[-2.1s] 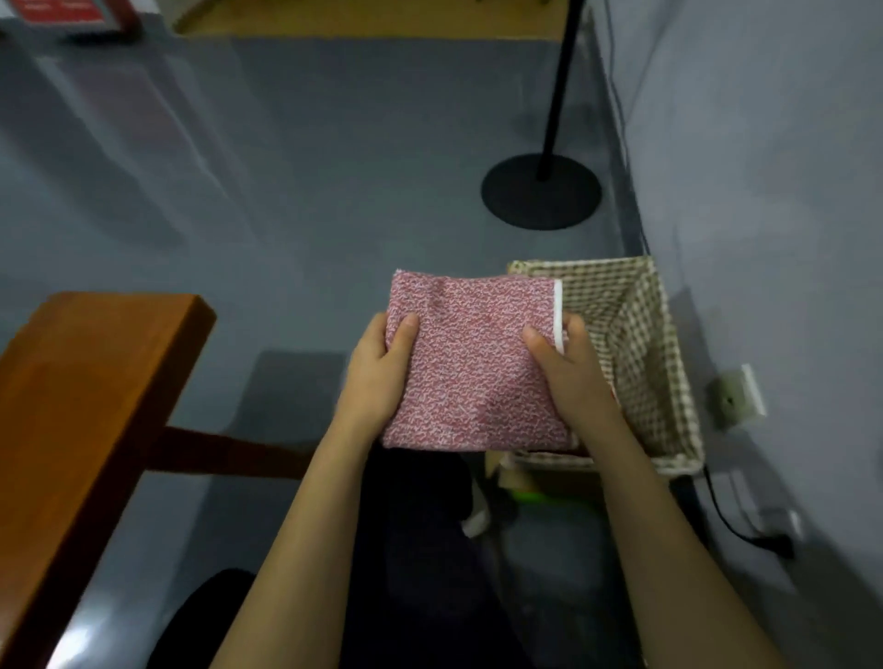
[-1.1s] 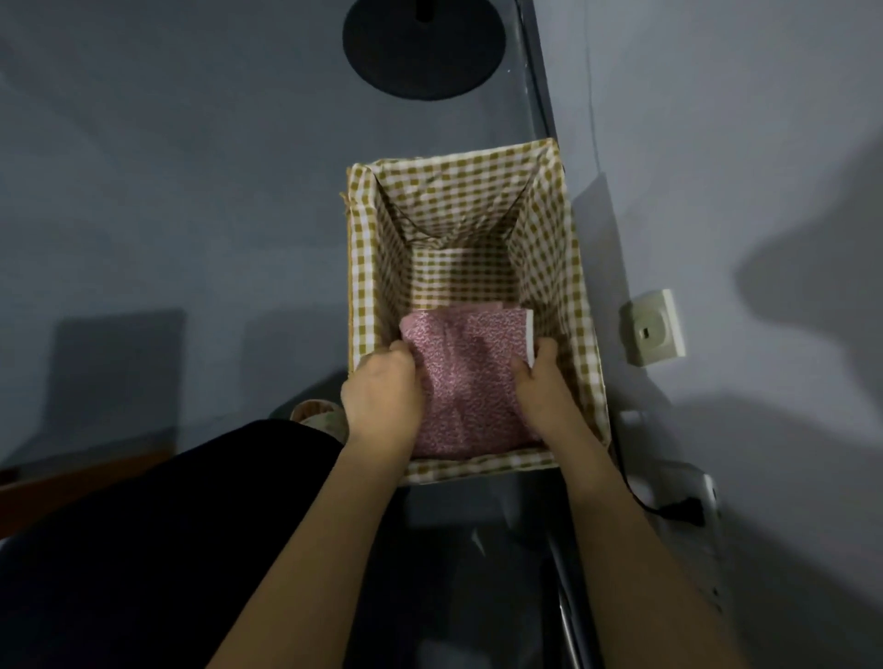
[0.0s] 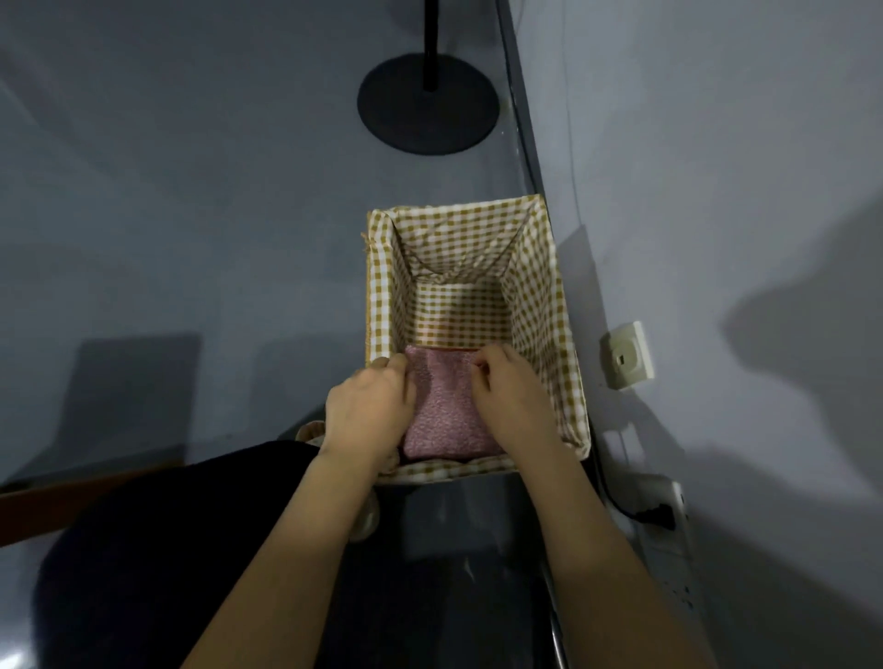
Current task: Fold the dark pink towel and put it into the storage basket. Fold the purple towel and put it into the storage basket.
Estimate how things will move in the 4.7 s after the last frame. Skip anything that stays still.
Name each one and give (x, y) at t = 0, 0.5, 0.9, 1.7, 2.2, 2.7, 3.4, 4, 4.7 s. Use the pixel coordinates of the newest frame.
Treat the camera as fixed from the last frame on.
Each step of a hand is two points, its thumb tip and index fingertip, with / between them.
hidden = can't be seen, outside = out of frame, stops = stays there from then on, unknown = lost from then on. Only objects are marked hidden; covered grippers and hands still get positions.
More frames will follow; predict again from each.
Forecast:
left hand: (411, 364)/(400, 362) outside unknown
right hand: (473, 363)/(473, 366) outside/(24, 420) outside unknown

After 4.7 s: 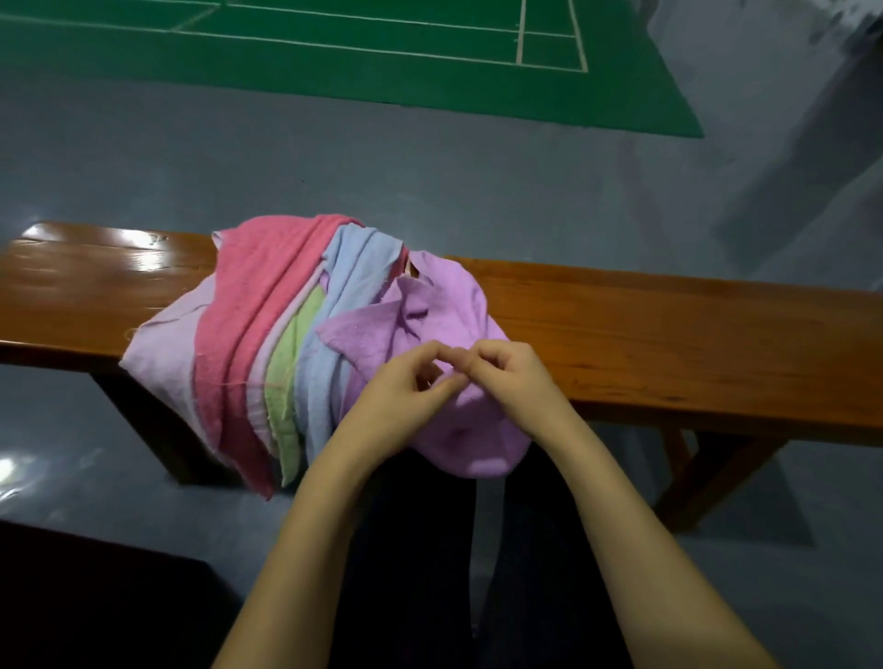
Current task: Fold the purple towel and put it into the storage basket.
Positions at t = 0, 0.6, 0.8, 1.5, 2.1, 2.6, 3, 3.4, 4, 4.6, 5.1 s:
purple towel: (441, 338) (443, 350) (447, 367) (462, 385) (458, 393) (459, 399) (463, 403) (453, 409) (448, 405) (467, 425) (463, 418)
left hand: (466, 377)/(467, 367) (466, 377)/(469, 381) (449, 401)/(433, 402) (458, 381)/(460, 390) (387, 370)/(390, 380) (454, 379)/(442, 327) (448, 368)/(453, 378) (412, 364)/(401, 324) (412, 354)/(408, 360) (478, 376)/(463, 387) (439, 356)/(442, 332)
right hand: (446, 351)/(460, 381) (432, 381)/(437, 366) (462, 390)/(468, 388) (419, 394)/(422, 372) (503, 350)/(507, 360) (473, 365)/(481, 372) (476, 393)/(499, 413) (490, 374)/(502, 376) (503, 386)/(509, 391) (482, 387)/(491, 398) (501, 363)/(503, 365)

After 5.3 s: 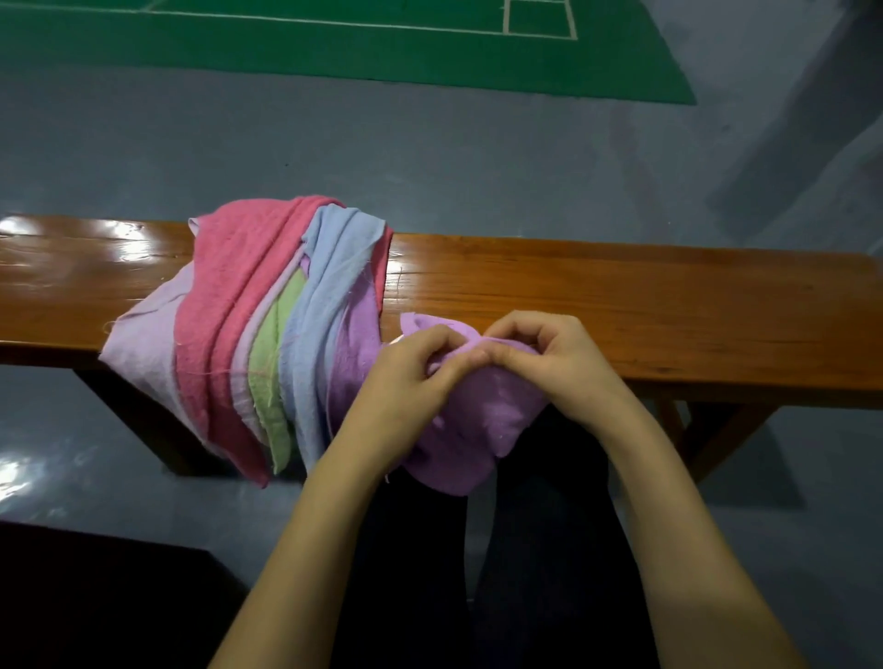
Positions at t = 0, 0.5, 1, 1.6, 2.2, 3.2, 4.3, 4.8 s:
purple towel: (462, 407) (455, 397) (471, 409) (475, 416) (483, 426) (518, 415) (499, 417) (493, 420)
left hand: (485, 348)/(483, 358) (408, 332)/(399, 295) (456, 354)/(470, 310) (471, 341)/(468, 345) (487, 344)/(462, 364) (526, 371)/(515, 370) (388, 385)/(357, 397) (357, 351)/(333, 380)
right hand: (472, 351)/(475, 351) (523, 326)/(524, 349) (486, 340)/(480, 324) (490, 338)/(478, 330) (485, 359)/(486, 353) (543, 335)/(542, 330) (673, 328)/(655, 331) (679, 338)/(663, 341)

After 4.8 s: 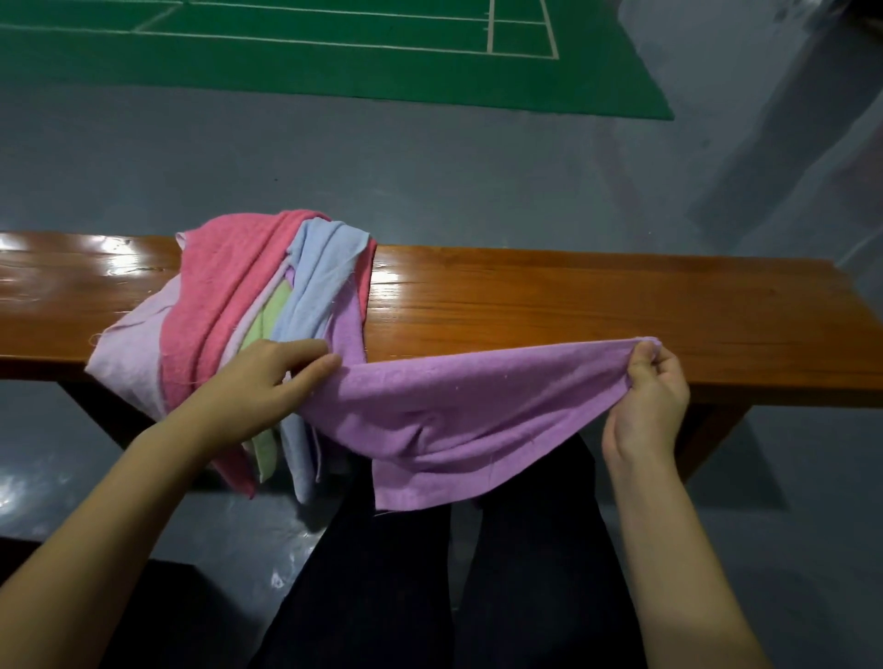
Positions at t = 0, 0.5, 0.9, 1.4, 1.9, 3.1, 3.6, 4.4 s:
purple towel: (466, 421) (465, 423) (467, 390) (473, 272) (497, 187) (514, 376) (494, 379) (484, 370)
left hand: (334, 356)/(312, 385) (327, 390)/(320, 390) (334, 313)/(327, 312) (235, 94)/(241, 101) outside (425, 338)/(427, 335) (418, 323)/(379, 332) (429, 301)/(430, 288)
right hand: (643, 339)/(627, 342) (636, 339)/(621, 342) (658, 291)/(646, 296) (781, 120)/(767, 133) outside/(798, 10) (424, 356)/(413, 334) (428, 334)/(425, 322) (453, 326)/(456, 318)

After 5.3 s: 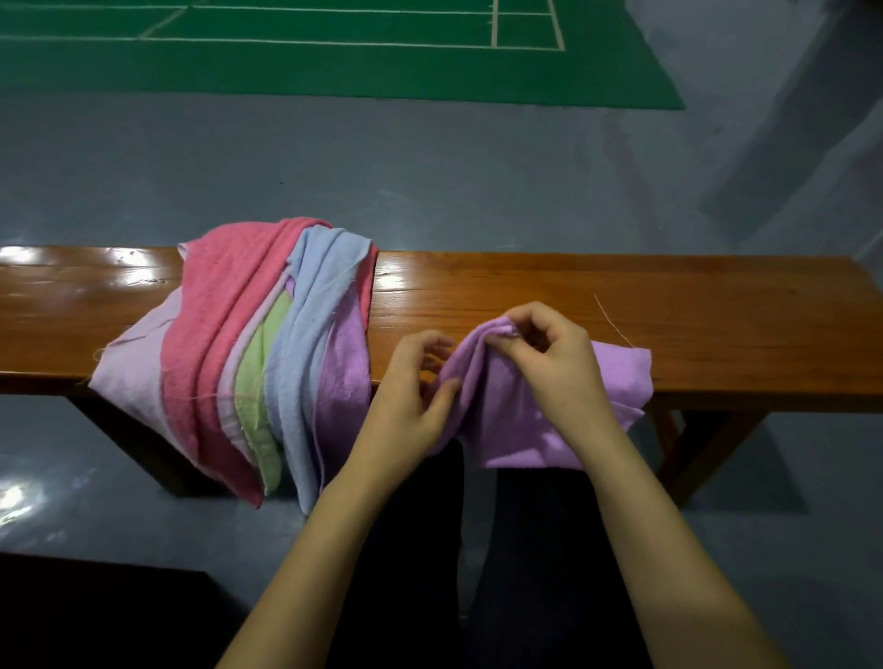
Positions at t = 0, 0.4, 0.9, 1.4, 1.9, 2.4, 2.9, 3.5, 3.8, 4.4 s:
purple towel: (517, 400) (537, 401) (570, 346) (543, 331) (519, 125) (472, 381) (457, 374) (459, 371) (464, 320) (468, 327)
left hand: (455, 379)/(459, 343) (405, 414)/(434, 411) (443, 293)/(408, 301) (418, 178)/(416, 176) outside (423, 369)/(426, 379) (412, 331)/(411, 335) (422, 333)/(398, 338) (428, 279)/(398, 281) (430, 296)/(418, 301)
right hand: (487, 333)/(490, 329) (535, 306)/(538, 303) (647, 220)/(656, 218) (719, 158)/(700, 174) outside (548, 360)/(546, 362) (509, 321)/(512, 331) (491, 338)/(517, 334) (495, 289)/(529, 277) (486, 293)/(490, 306)

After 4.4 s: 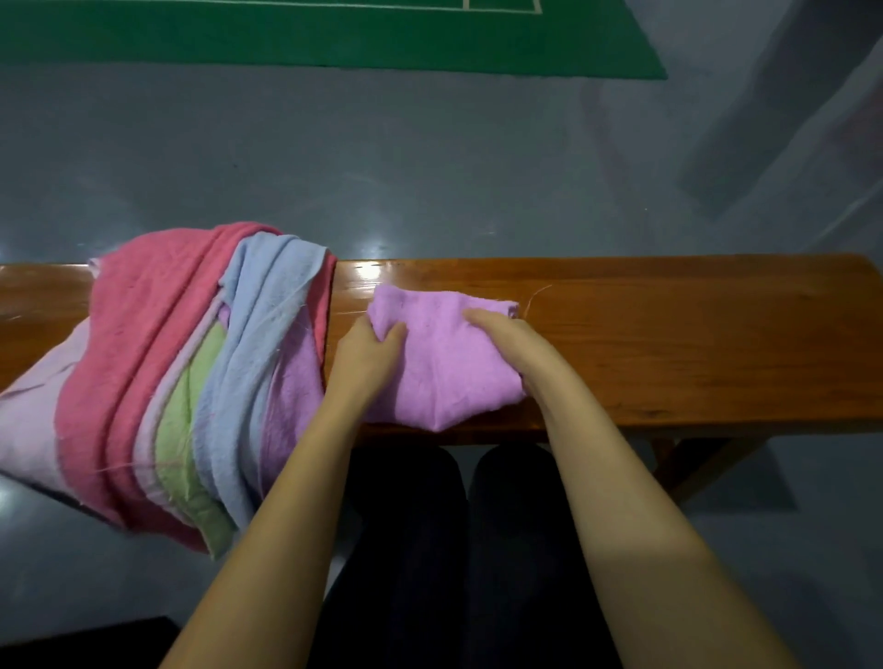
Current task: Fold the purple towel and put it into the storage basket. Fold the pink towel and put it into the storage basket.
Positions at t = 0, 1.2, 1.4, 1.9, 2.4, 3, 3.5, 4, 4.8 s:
purple towel: (444, 359) outside outside outside outside outside outside hidden hidden
left hand: (397, 322)/(385, 325) outside outside outside outside outside outside (740, 452)/(717, 446) (189, 399)/(191, 398)
right hand: (464, 317)/(470, 329) outside outside outside outside outside outside (817, 477)/(801, 476) (270, 375)/(277, 369)

